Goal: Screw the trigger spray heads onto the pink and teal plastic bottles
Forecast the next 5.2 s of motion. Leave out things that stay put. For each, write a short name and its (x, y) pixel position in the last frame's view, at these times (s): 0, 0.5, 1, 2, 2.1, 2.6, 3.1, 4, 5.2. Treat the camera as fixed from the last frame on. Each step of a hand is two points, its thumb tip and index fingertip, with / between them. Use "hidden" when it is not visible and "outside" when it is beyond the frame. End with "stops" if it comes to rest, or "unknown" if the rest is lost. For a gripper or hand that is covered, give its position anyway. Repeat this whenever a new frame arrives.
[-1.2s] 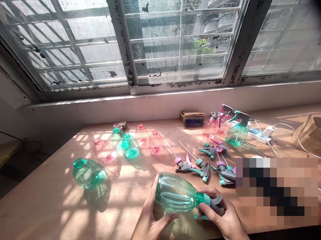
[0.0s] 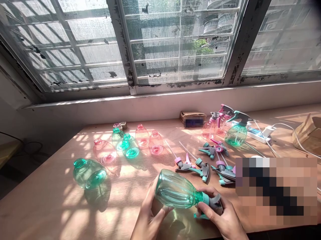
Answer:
left hand: (170, 203)/(162, 177) (171, 203)/(162, 176) (171, 202)/(163, 176) (170, 202)/(161, 176) (172, 205)/(162, 176) (170, 202)/(161, 176) (172, 203)/(162, 175) (173, 207)/(159, 176) (175, 213)/(158, 175)

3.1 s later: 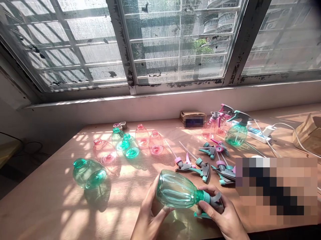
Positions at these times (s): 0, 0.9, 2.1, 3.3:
left hand: (172, 203)/(162, 175) (173, 207)/(159, 176) (175, 213)/(159, 175) (171, 204)/(160, 175)
right hand: (200, 199)/(197, 193) (196, 204)/(195, 196) (197, 206)/(196, 196) (197, 201)/(196, 196)

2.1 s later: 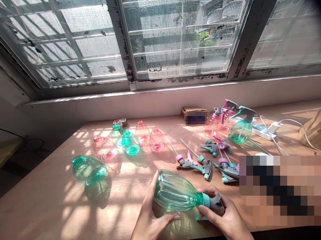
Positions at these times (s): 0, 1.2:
left hand: (176, 211)/(159, 172) (172, 202)/(161, 173)

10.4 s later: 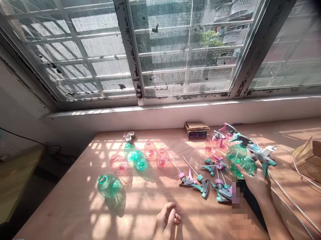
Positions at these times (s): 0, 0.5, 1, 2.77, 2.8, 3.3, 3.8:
teal plastic bottle: (109, 186) (109, 186) (109, 186) (157, 189) (157, 191) (163, 201) (176, 201)
grey and teal spray head: (205, 186) (205, 186) (205, 186) (207, 192) (206, 192) (207, 192) (202, 196)
left hand: (173, 207)/(176, 206) (172, 206)/(175, 205) (116, 191)/(81, 197) (145, 197)/(152, 187) (145, 197)/(152, 187) (151, 200)/(159, 191) (176, 217)/(165, 190)

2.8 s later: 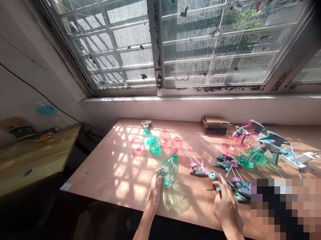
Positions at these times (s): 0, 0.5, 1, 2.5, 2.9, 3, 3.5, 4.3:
teal plastic bottle: (169, 171) (174, 180) (185, 183) (184, 183) (184, 185) (185, 184) (185, 184) (176, 178)
grey and teal spray head: (217, 182) (218, 182) (212, 184) (211, 193) (212, 198) (212, 196) (211, 199) (200, 194)
left hand: (158, 173)/(164, 167) (164, 175)/(171, 171) (184, 195)/(176, 172) (185, 196)/(179, 173) (184, 198)/(177, 169) (183, 198)/(176, 168) (185, 196)/(179, 171) (173, 179)/(166, 169)
right hand: (218, 188)/(212, 184) (220, 191)/(210, 186) (216, 190)/(217, 183) (201, 189)/(201, 186) (201, 192)/(204, 187) (202, 194)/(202, 186) (200, 194)/(201, 191) (189, 191)/(190, 186)

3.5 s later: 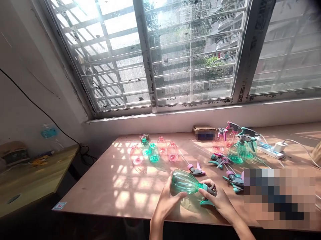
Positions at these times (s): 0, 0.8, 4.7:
teal plastic bottle: (185, 183) (176, 180) (188, 178)
grey and teal spray head: (209, 191) (199, 189) (213, 191)
left hand: (185, 193)/(177, 171) (173, 179)/(166, 175) (184, 180)/(174, 172)
right hand: (199, 188)/(200, 187) (189, 187)/(190, 186) (204, 182)/(203, 186)

